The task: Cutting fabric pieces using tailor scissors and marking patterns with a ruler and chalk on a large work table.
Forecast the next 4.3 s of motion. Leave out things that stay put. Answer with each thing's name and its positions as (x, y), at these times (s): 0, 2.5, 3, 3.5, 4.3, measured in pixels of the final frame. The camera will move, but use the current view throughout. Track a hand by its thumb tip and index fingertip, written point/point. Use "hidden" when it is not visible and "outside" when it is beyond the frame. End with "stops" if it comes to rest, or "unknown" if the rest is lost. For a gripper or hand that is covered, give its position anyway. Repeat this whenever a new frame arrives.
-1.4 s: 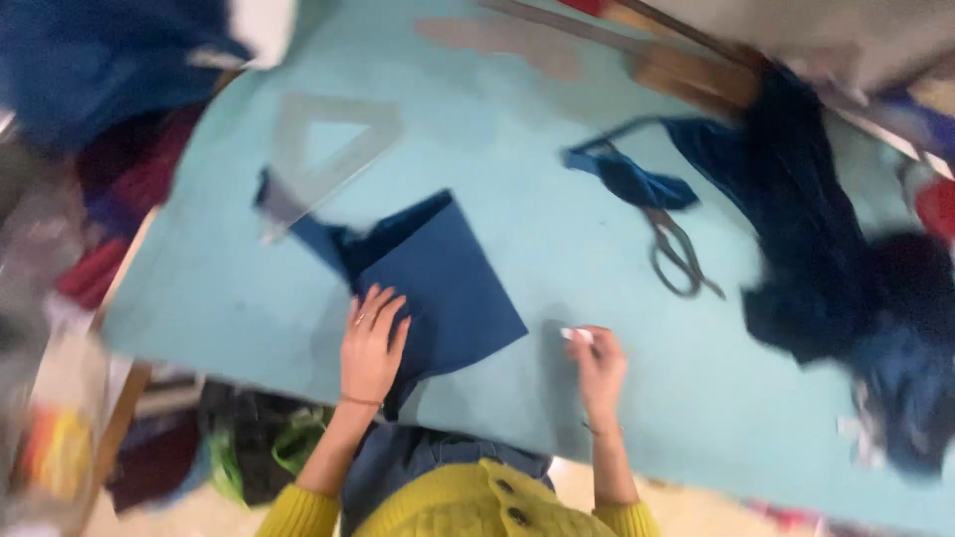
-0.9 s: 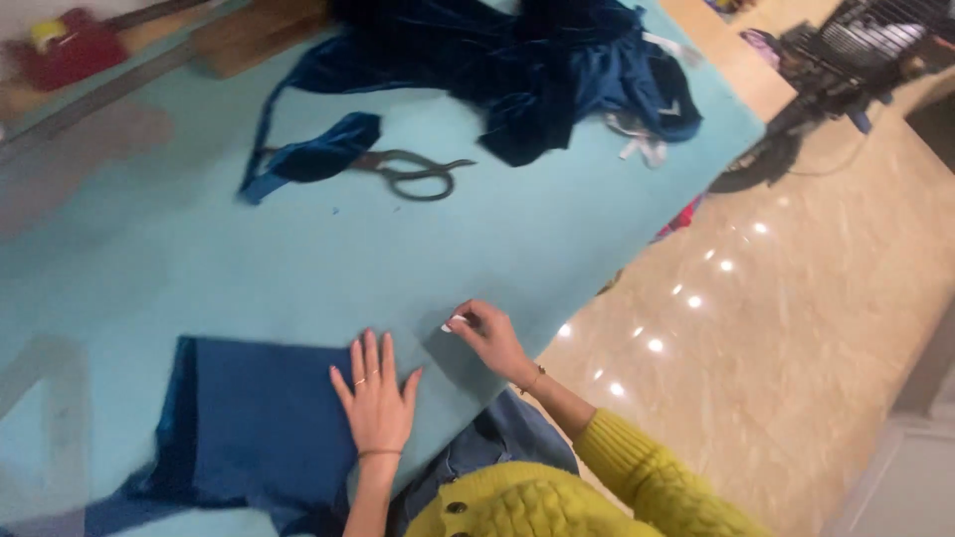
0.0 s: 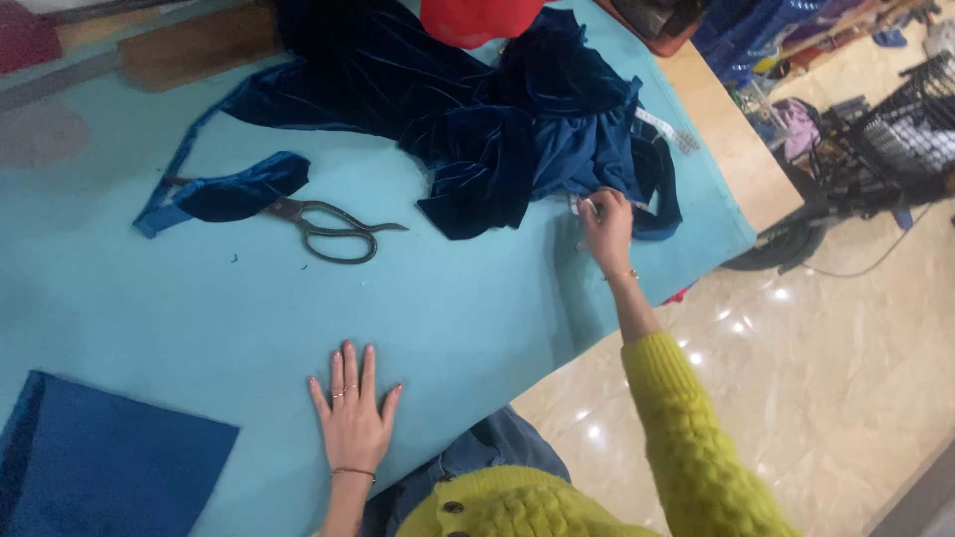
white tailor's chalk: (588, 206) hidden hidden (380, 480) (374, 487)
long clear ruler with red edge: hidden hidden (254, 387) (185, 428) (173, 424)
left hand: (402, 390)/(370, 347) (182, 454)/(133, 423) (73, 445)/outside (71, 434)/(36, 400) (69, 431)/(33, 395)

